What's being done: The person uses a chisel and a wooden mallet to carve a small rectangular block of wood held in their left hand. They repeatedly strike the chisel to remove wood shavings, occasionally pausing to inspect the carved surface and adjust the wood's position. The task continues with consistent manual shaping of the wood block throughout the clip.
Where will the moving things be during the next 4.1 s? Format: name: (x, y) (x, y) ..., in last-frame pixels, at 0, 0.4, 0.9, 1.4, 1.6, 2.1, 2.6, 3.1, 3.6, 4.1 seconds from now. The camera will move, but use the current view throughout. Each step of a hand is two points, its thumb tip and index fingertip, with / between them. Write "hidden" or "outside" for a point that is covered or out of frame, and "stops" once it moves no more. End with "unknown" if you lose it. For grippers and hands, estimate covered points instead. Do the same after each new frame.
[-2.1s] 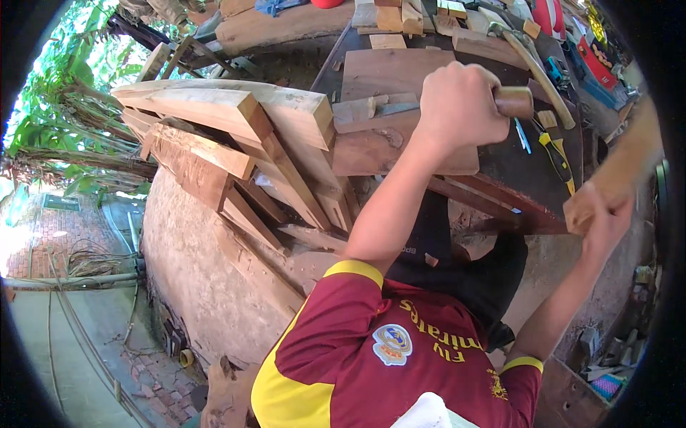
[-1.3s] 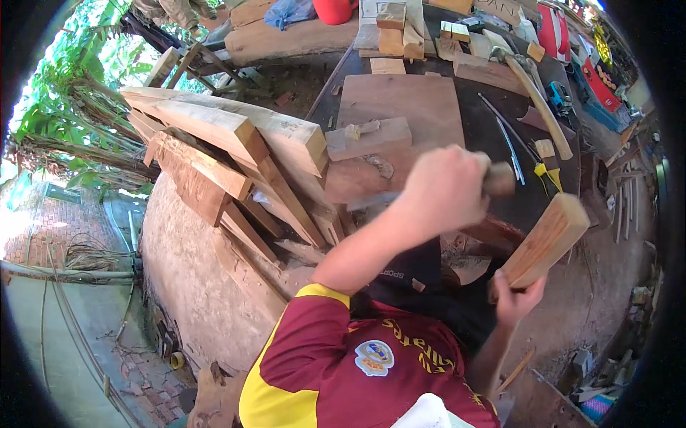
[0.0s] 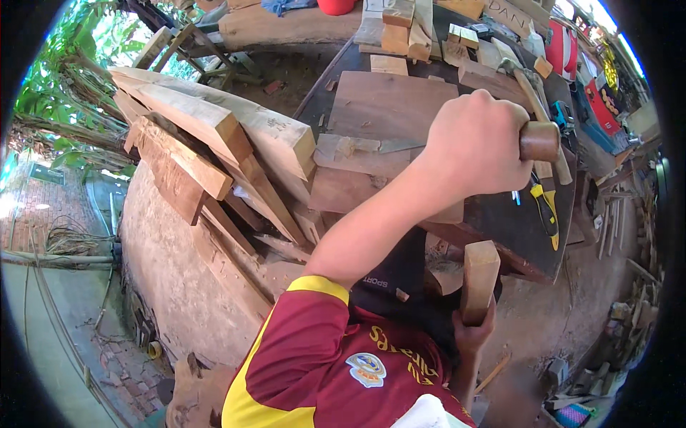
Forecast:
wooden-handled chisel: (532, 141) (522, 113) (530, 111) (530, 116) (531, 126) (530, 109) (526, 125) (513, 116) (520, 111) (476, 121)
long wooden mallet: (479, 280) (581, 265) (641, 232) (622, 171) (643, 165) (631, 207) (569, 137) (620, 138) (623, 198) (523, 135)
left hand: (517, 152)/(509, 138) (510, 129)/(500, 116) (511, 131)/(501, 120) (509, 135)/(502, 123) (508, 141)/(499, 129) (508, 128)/(502, 115) (499, 139)/(493, 128) (495, 131)/(488, 120) (500, 131)/(493, 116) (466, 143)/(460, 126)
right hand: (459, 311)/(489, 289) (529, 288)/(565, 270) unknown

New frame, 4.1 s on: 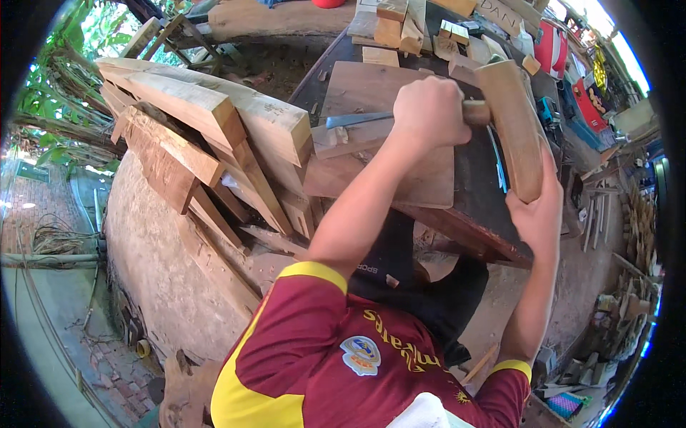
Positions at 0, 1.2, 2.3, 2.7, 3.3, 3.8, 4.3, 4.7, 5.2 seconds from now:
wooden-handled chisel: (472, 112) (320, 164) (281, 191) (318, 188) (279, 191) (366, 201) (363, 200) (338, 205) (331, 201)
long wooden mallet: (516, 128) (453, 269) (456, 272) (454, 273) (452, 269) (448, 270) (439, 265) stops
small rectangular wood block: (355, 135) (378, 159) (365, 160) (367, 157) (355, 154) (357, 156) (355, 159) stops
left hand: (462, 133)/(456, 117) (359, 167)/(325, 164) (312, 179)/(289, 176) (356, 193)/(333, 175) (306, 181)/(290, 159) (356, 199)/(371, 158) (358, 195)/(363, 158) (344, 196)/(331, 160) (337, 194)/(329, 158)
right hand: (528, 182)/(554, 148) (425, 293)/(453, 276) (425, 297)/(451, 278) (424, 299)/(449, 277) (419, 293)/(448, 274) (421, 295)/(440, 272) (418, 293)/(430, 273) stops

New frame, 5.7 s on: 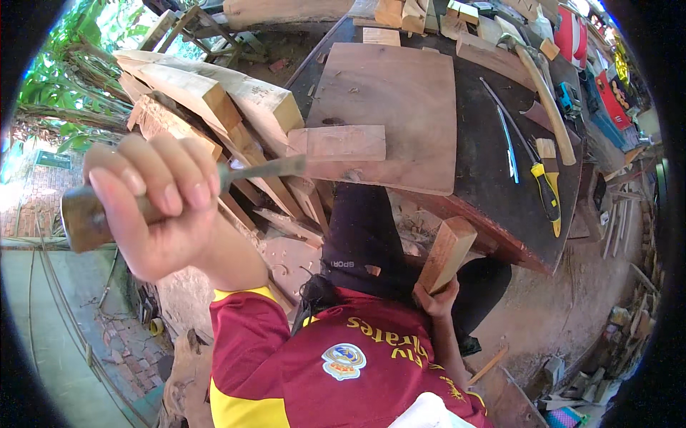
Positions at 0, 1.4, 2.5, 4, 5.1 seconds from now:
wooden-handled chisel: (155, 201) (244, 111) (279, 96) (394, 150) (267, 79)
small rectangular wood block: (338, 143) (338, 143) (338, 143) (344, 126) (360, 127)
left hand: (101, 178)/(141, 180) (203, 58)/(224, 88) (267, 30)/(257, 53) (390, 158)/(394, 122) (232, 19)/(251, 16)

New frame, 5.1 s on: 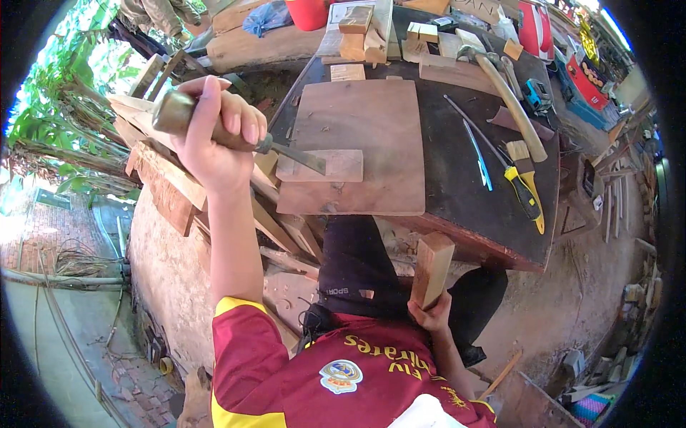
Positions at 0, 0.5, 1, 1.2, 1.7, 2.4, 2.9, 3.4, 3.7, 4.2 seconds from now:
wooden-handled chisel: (236, 137) (250, 129) (249, 126) (248, 126) (247, 129) (251, 132) (255, 132) (255, 97) (297, 55) (298, 49)
long wooden mallet: (432, 270) (431, 271) (432, 273) (431, 273) (431, 273) (431, 272) (433, 272) (434, 270) (502, 247) hidden
left hand: (201, 87)/(216, 83) (219, 77)/(232, 82) (218, 73)/(230, 79) (211, 75)/(233, 79) (206, 78)/(231, 84) (201, 82)/(234, 93) (205, 80)/(235, 97) (285, 61)/(268, 79) (324, 60)/(319, 73) (312, 56)/(307, 65)
right hand: (411, 303)/(424, 284) (412, 304)/(421, 287) (412, 305)/(422, 286) (411, 306)/(422, 285) (412, 304)/(423, 284) (412, 304)/(423, 284) (412, 305)/(422, 283) (414, 305)/(426, 285) (457, 289)/(482, 256) unknown

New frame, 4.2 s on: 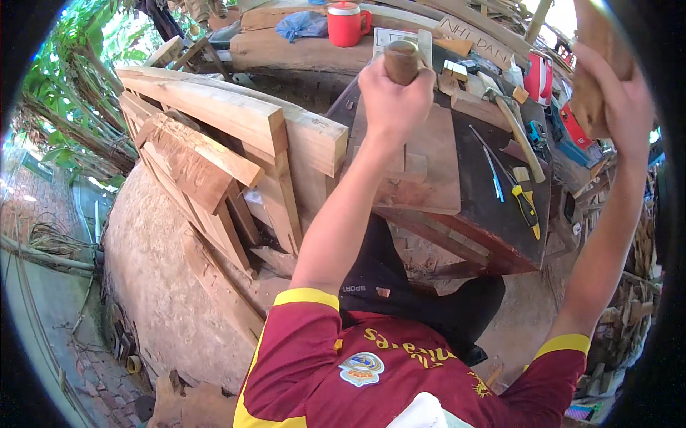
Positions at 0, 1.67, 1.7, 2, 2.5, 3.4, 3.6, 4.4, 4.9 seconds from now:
wooden-handled chisel: (401, 64) (444, 77) (444, 76) (456, 83) (485, 100) (501, 99) (500, 101) (497, 109) (506, 119)
long wooden mallet: (598, 64) (520, 99) (539, 106) (516, 111) (586, 184) (625, 196) (571, 112) (553, 139) (599, 184)
left hand: (410, 73)/(404, 79) (459, 91)/(448, 97) (459, 90)/(447, 97) (464, 93)/(457, 95) (481, 117)/(469, 109) (484, 123)/(481, 113) (484, 127)/(482, 117) (485, 133)/(481, 123) (488, 138)/(486, 128)
right hand: (568, 64)/(578, 29) (544, 126)/(562, 84) (547, 127)/(564, 83) (547, 134)/(563, 101) (570, 188)/(593, 174) (610, 183)/(627, 167) (574, 158)/(589, 143) (552, 185)/(574, 160) (571, 185)/(594, 181)

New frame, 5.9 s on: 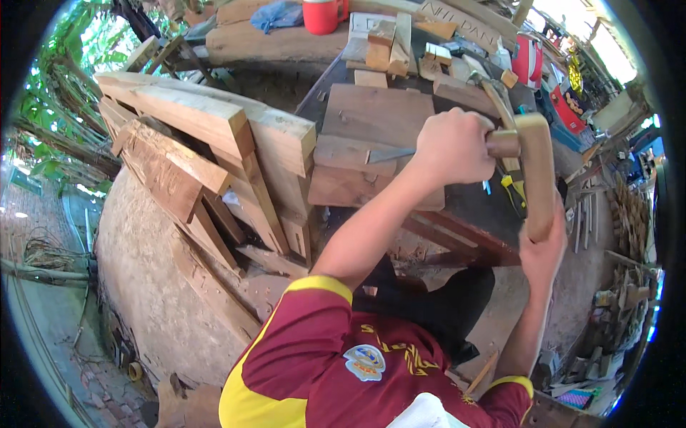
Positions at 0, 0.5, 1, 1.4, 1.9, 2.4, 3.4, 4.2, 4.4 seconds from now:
wooden-handled chisel: (498, 144) (484, 155) (479, 150) (487, 153) (483, 145) (481, 149) (478, 144) (473, 137) (471, 134)
long wooden mallet: (537, 177) (473, 299) (456, 293) (543, 250) (541, 155) (567, 174) (524, 164) (520, 160) (574, 180)
left hand: (481, 150)/(483, 138) (479, 162)/(473, 149) (480, 159)/(467, 149) (478, 161)/(475, 146) (473, 153)/(472, 140) (472, 157)/(470, 146) (467, 152)/(464, 142) (463, 146)/(458, 135) (462, 143)/(459, 131)
right hand: (532, 221)/(563, 195) (445, 319)/(464, 300) (433, 322)/(444, 294) (518, 280)/(549, 264) (535, 201)/(570, 176) (540, 210)/(571, 192) (518, 212)/(547, 191) (516, 205)/(541, 177) (545, 203)/(564, 187)

